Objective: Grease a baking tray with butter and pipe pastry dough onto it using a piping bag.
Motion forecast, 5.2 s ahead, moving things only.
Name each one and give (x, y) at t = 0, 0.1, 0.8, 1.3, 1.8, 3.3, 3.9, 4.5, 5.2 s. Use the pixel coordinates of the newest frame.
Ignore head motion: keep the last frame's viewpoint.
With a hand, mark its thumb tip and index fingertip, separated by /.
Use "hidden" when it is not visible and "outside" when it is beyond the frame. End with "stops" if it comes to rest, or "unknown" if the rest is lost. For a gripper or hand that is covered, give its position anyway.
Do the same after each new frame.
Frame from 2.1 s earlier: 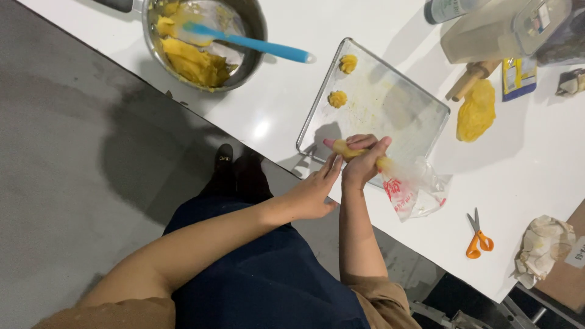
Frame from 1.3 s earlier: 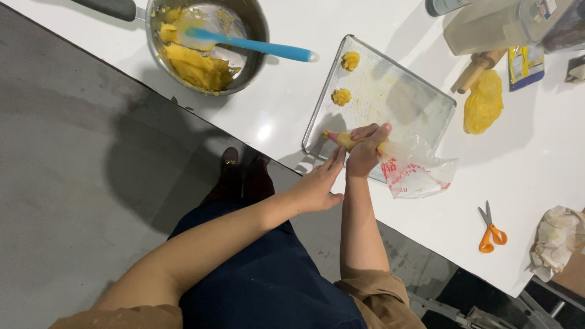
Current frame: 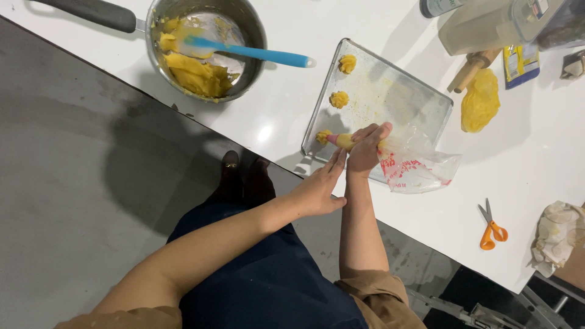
clear plastic piping bag with red tip and yellow dough: (384, 149) (383, 149) (384, 152) (462, 189) (497, 129) (469, 102) (446, 91) (422, 80) (413, 84)
left hand: (344, 203)/(341, 149) (345, 203)/(341, 149) (344, 204)/(342, 150) (343, 217)/(347, 166) (493, 155)/(516, 125) (370, 141)/(361, 127) (379, 158)/(374, 142) (386, 134)/(378, 92) (382, 134)/(375, 93)
right hand: (389, 127)/(364, 139) (387, 126)/(365, 136) (388, 130)/(362, 143) (470, 160)/(433, 174) (438, 127)/(457, 92) (465, 78)/(449, 86) (442, 72)/(426, 79) (413, 62)/(399, 78) (401, 67)/(394, 81)

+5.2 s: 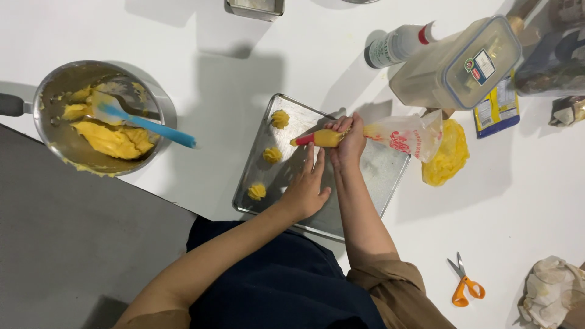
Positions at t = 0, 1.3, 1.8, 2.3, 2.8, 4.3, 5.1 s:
clear plastic piping bag with red tip and yellow dough: (368, 133) (380, 127) (373, 131) (405, 152) (360, 164) (358, 154) (369, 153)
left hand: (329, 192)/(320, 148) (331, 187)/(324, 145) (329, 194)/(325, 158) (321, 211)/(321, 182) (317, 226)/(311, 183) (316, 219)/(309, 178) (317, 219)/(311, 178)
right hand: (357, 114)/(347, 131) (372, 107)/(360, 124) (368, 106)/(347, 125) (406, 127)/(379, 144) (350, 144)/(335, 160) (346, 136)/(335, 155) (359, 133)/(347, 152)

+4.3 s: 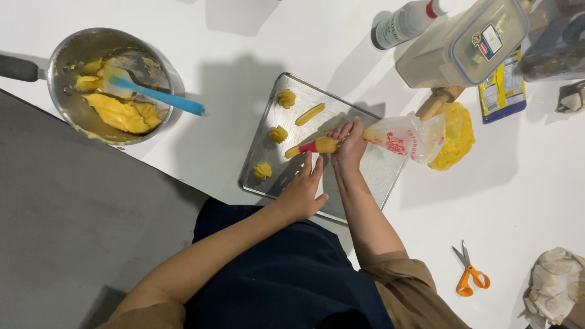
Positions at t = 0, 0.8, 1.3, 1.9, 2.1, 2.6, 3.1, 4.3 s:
clear plastic piping bag with red tip and yellow dough: (369, 135) (380, 134) (372, 141) (415, 154) (404, 160) (357, 166) (353, 161) (371, 155)
left hand: (326, 199)/(320, 158) (328, 198)/(322, 158) (326, 202)/(323, 170) (319, 216)/(316, 202) (329, 219)/(332, 193) (317, 225)/(311, 185) stops
right hand: (357, 118)/(347, 136) (370, 114)/(359, 133) (364, 116)/(346, 138) (416, 129)/(391, 143) (401, 139)/(378, 152) (350, 146)/(332, 163) (342, 142)/(331, 161) (360, 136)/(349, 153)

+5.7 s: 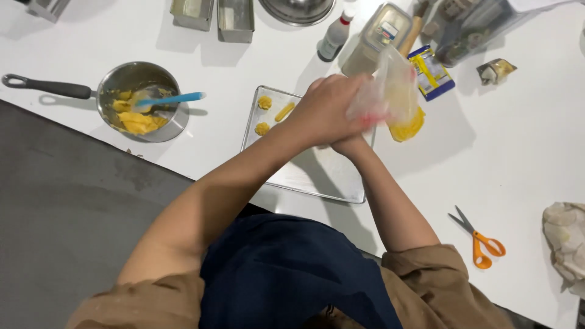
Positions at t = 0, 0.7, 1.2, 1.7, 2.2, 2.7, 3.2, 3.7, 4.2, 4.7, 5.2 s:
clear plastic piping bag with red tip and yellow dough: (375, 101) (339, 67) (364, 113) (340, 191) (325, 189) (331, 199) (330, 198) (325, 191) (332, 204) (326, 197) (325, 196)
left hand: (369, 133)/(375, 76) (349, 72)/(346, 85) (368, 111)/(362, 133) (385, 197)/(380, 204) (379, 211)/(377, 204) (367, 224)/(368, 218) (360, 215)/(363, 209) (361, 210)/(363, 205) (372, 228)/(369, 227) (357, 212)/(356, 208) (356, 208)/(355, 205)
right hand: (319, 122)/(320, 108) (289, 109)/(293, 90) (314, 145)/(312, 132) (328, 169)/(322, 183) (334, 167)/(323, 191) (321, 173)/(312, 178) (326, 175)/(316, 185) (315, 171)/(311, 173) (325, 177)/(308, 179) (322, 174)/(314, 186) (324, 173)/(314, 187)

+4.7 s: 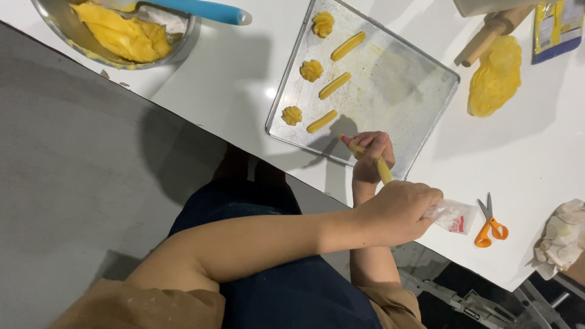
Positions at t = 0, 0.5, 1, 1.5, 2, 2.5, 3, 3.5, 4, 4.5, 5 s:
clear plastic piping bag with red tip and yellow dough: (385, 173) (384, 169) (386, 168) (386, 167) (386, 167) (386, 168) (442, 191) (437, 175) (417, 142) (410, 136) (412, 136)
left hand: (432, 215)/(430, 208) (432, 210)/(429, 203) (432, 209)/(428, 206) (434, 209)/(432, 203) (435, 209)/(430, 204) (435, 210)/(430, 204) (517, 278)/(504, 274) (491, 240)/(481, 239) (477, 185)/(467, 180) (466, 172)/(458, 169) (469, 173)/(462, 170)
right hand: (383, 134)/(364, 144) (387, 134)/(363, 143) (390, 132)/(367, 145) (391, 130)/(367, 144) (391, 130)/(367, 145) (389, 131)/(368, 145) (500, 219)/(445, 171) (442, 124)/(411, 102) (418, 97)/(394, 112) (413, 92)/(385, 112) (416, 92)/(389, 112)

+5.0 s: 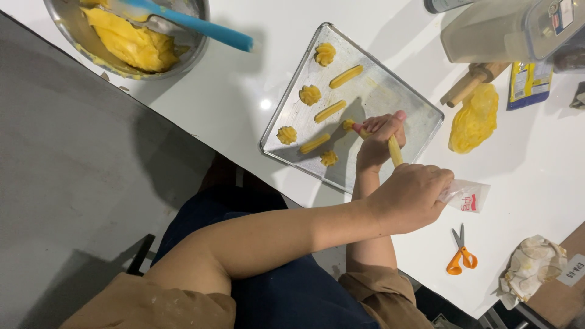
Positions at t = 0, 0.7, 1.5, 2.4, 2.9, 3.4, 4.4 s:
clear plastic piping bag with red tip and yellow dough: (396, 154) (395, 154) (421, 182) (475, 175) (433, 140) (423, 133) (429, 131)
left hand: (445, 194)/(439, 190) (441, 194)/(434, 191) (478, 244)/(466, 237) (537, 261)/(530, 253) (492, 184)/(486, 182) (484, 163)/(480, 159) (489, 166)/(487, 161)
right hand: (402, 114)/(376, 130) (402, 115)/(375, 129) (425, 136)/(396, 148) (478, 117)/(454, 83) (421, 95)/(406, 93) (422, 91)/(395, 115) (424, 90)/(402, 113)

